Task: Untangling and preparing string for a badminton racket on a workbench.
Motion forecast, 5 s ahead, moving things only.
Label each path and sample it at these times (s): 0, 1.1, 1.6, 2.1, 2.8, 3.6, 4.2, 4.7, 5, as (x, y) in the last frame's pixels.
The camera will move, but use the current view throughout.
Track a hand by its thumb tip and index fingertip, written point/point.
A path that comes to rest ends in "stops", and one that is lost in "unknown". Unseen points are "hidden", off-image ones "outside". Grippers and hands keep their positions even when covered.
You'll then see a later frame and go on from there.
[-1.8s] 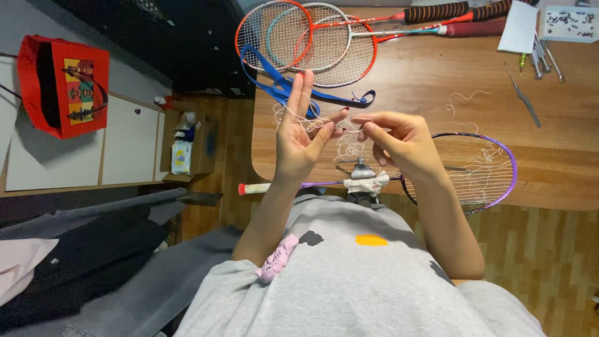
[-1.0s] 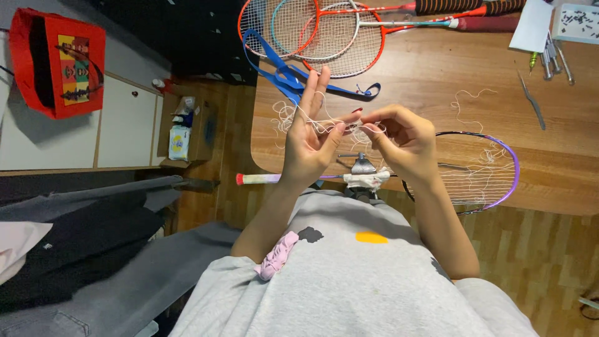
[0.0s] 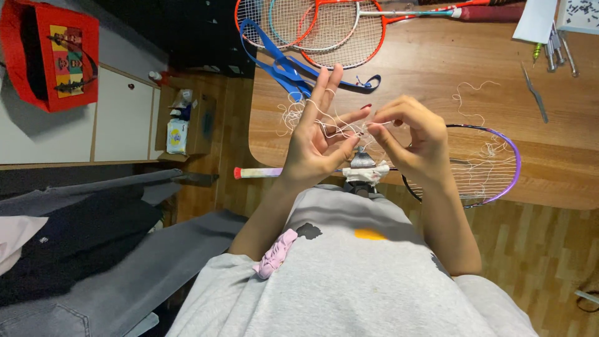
tangled white racket string: (337, 124) (336, 129) (338, 132) (351, 129) (318, 107) (350, 129) (353, 133) (356, 132) (350, 131)
left hand: (352, 139)/(322, 69) (347, 149)/(328, 78) (349, 147)/(338, 79) (347, 134)/(343, 118) (230, 111)/(222, 99) (281, 122)/(272, 114) (342, 141)/(343, 119) (332, 138)/(341, 125) (329, 127)/(337, 105)
right hand: (370, 128)/(375, 121) (368, 134)/(367, 126) (359, 143)/(358, 134) (360, 139)/(362, 131) (407, 107)/(407, 107) (350, 134)/(355, 124) (355, 142)/(352, 119) (370, 133)/(367, 126) (357, 146)/(357, 128)

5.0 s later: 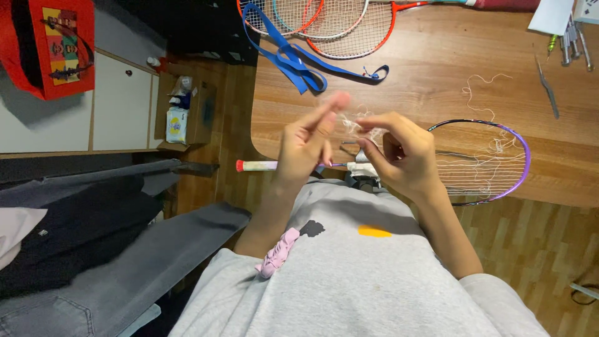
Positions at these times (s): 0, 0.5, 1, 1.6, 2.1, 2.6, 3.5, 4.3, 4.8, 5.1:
tangled white racket string: (354, 126) (330, 128) (274, 126) (239, 125) (234, 112) (295, 115) (328, 125) (329, 124) stops
left hand: (333, 122)/(342, 99) (255, 101)/(254, 88) (199, 103)/(191, 87) (208, 89)/(197, 62) (202, 73)/(193, 49) (305, 136)/(302, 123) (330, 132)/(325, 125) (330, 134)/(330, 130) stops
right hand: (361, 141)/(361, 123) (379, 133)/(382, 130) (375, 133)/(373, 132) (283, 147)/(272, 115) (283, 128)/(288, 119) (304, 121)/(307, 111) (336, 135)/(340, 125) (335, 134)/(345, 127) (340, 133)/(348, 125) (340, 133)/(345, 125)

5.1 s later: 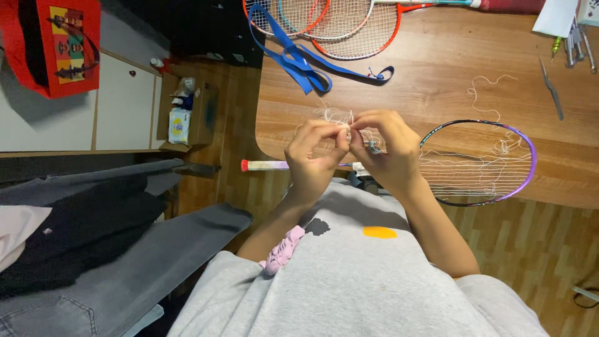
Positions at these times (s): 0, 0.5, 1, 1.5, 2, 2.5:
tangled white racket string: (344, 122) (340, 120) (349, 125) (356, 130) (350, 134) (348, 131)
left hand: (345, 134)/(341, 126) (343, 133)/(339, 123) (347, 131)/(346, 123) (348, 134)/(345, 136) (341, 136)/(336, 138) (335, 132)/(328, 136)
right hand: (351, 131)/(357, 124) (345, 135)/(353, 124) (367, 135)/(366, 134) (388, 120)/(379, 131) (386, 121)/(385, 124) (455, 118)/(435, 105)

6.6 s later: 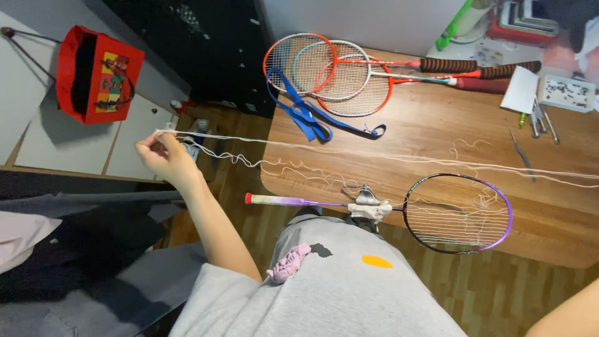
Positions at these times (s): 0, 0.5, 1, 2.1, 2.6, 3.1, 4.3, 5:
tangled white racket string: (257, 150) (252, 150) (312, 134) (334, 143) (329, 138) (338, 149) (355, 175) (345, 167)
left hand: (160, 131)/(160, 134) (155, 131)/(152, 135) (260, 117)/(264, 123) (322, 146)/(318, 146) (325, 145)/(322, 148) (330, 151)/(329, 153) (345, 179)/(345, 178) (333, 160)/(337, 160)

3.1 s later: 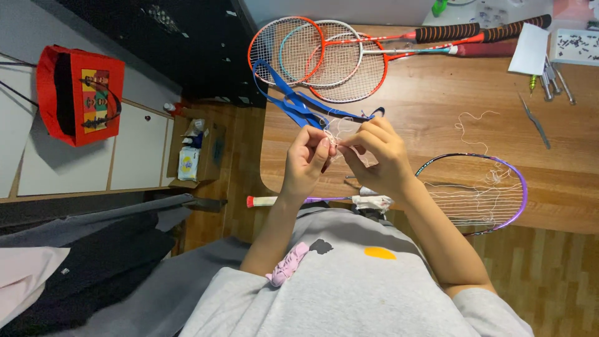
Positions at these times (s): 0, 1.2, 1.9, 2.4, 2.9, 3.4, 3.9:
tangled white racket string: (334, 138) (355, 163) (343, 155) (348, 155) (343, 149) (339, 153) (332, 145)
left hand: (326, 140)/(326, 143) (345, 168)/(345, 167) (330, 149)/(334, 149) (335, 152)/(337, 154) (333, 150)/(334, 154) (322, 146)/(322, 148) (305, 138)/(307, 141)
right hand: (345, 150)/(344, 145) (376, 122)/(372, 132) (353, 148)/(358, 145) (350, 150)/(360, 126) (346, 158)/(349, 148) (389, 132)/(387, 135) (532, 107)/(492, 107)

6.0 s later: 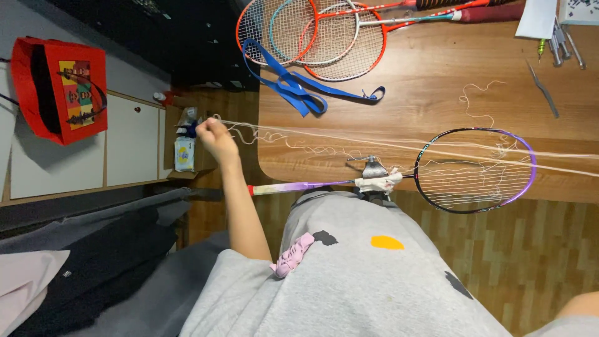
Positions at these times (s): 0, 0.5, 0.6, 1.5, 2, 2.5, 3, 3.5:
tangled white racket string: (285, 137) (270, 134) (275, 132) (330, 141) (351, 139) (361, 148) (361, 143) (365, 148)
left hand: (214, 118)/(218, 120) (218, 115)/(224, 117) (218, 114)/(223, 117) (316, 130)/(314, 139) (336, 139)/(339, 146) (355, 149)/(358, 149) (353, 144)/(355, 147) (355, 150)/(356, 154)

